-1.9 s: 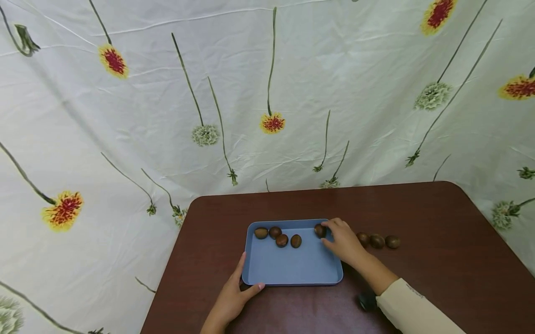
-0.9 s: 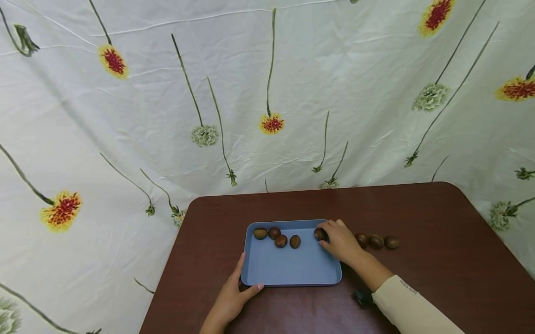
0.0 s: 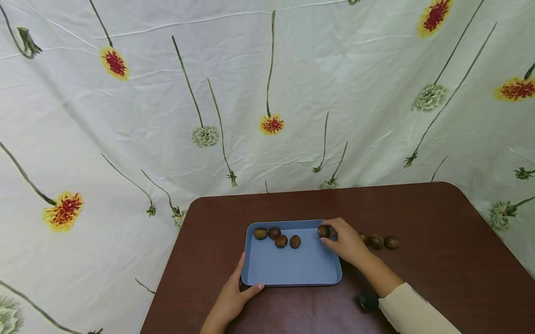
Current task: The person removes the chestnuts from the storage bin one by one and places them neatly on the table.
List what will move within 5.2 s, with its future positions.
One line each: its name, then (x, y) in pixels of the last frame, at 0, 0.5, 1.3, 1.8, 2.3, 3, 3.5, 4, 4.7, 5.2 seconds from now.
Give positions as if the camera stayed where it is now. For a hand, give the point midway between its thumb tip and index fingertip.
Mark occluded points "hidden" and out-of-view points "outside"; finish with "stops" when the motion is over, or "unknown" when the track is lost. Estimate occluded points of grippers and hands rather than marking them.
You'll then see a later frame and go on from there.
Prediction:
brown chestnut: (324, 231) (337, 229) (374, 231) (396, 233) (406, 237) stops
right hand: (310, 231) (324, 230) (361, 229) (382, 232) (394, 235) (396, 237) (395, 237) (397, 234) (374, 232) (351, 236)

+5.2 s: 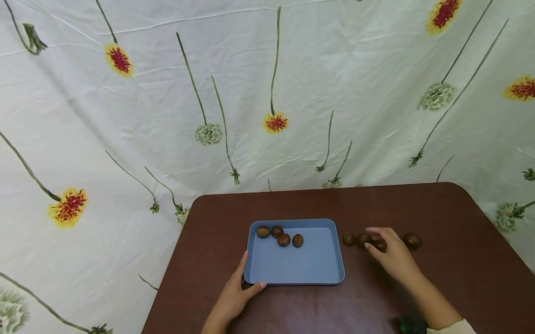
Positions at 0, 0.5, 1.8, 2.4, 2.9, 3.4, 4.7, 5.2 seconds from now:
brown chestnut: (298, 240) (298, 240) (298, 240) (297, 243) (297, 244) (304, 243) (348, 247) (353, 253)
right hand: (354, 236) (327, 245) (290, 241) (287, 243) (286, 245) (293, 244) (336, 247) (342, 254)

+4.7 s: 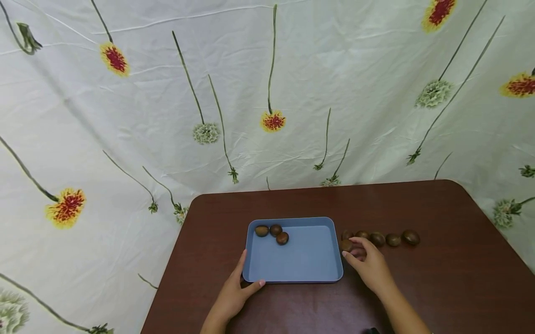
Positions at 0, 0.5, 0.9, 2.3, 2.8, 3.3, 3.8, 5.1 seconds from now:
right hand: (335, 245) (341, 252) (341, 254) (344, 252) (338, 246) (319, 245) (301, 247) (273, 238)

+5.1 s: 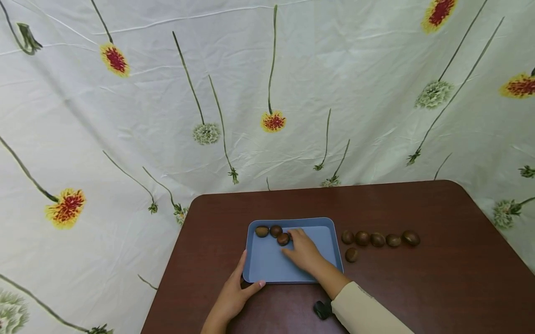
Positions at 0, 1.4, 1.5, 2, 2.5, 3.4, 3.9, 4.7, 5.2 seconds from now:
brown chestnut: (283, 239) (283, 240) (285, 239) (294, 237) (305, 234) (348, 235) (366, 245) (366, 255) (365, 254)
right hand: (273, 239) (273, 240) (274, 239) (283, 237) (293, 233) (332, 231) (351, 239) (355, 254) (354, 254)

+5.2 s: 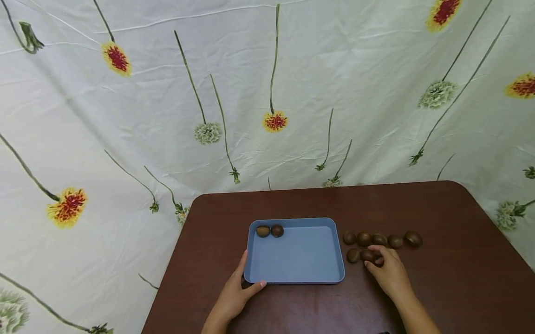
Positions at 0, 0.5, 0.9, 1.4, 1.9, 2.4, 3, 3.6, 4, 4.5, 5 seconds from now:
brown chestnut: (277, 231) (277, 231) (277, 231) (277, 231) (277, 231) (277, 231) (277, 231) (277, 231) (278, 236) (281, 239) (286, 238)
right hand: (356, 255) (358, 253) (355, 246) (338, 246) (316, 241) (295, 239) (279, 239) (268, 235) (266, 236) (268, 238) (273, 237)

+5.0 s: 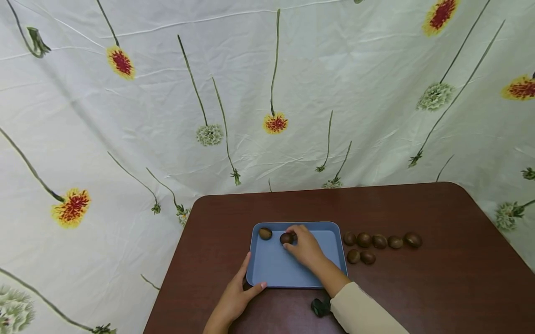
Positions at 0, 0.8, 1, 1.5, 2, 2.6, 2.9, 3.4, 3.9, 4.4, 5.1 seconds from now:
brown chestnut: (287, 238) (299, 235) (306, 234) (328, 236) (354, 242) (379, 248) (384, 252) (385, 255) stops
right hand: (274, 238) (287, 235) (294, 234) (315, 234) (341, 238) (366, 247) (370, 250) (373, 254) (372, 255) (373, 255) (373, 247)

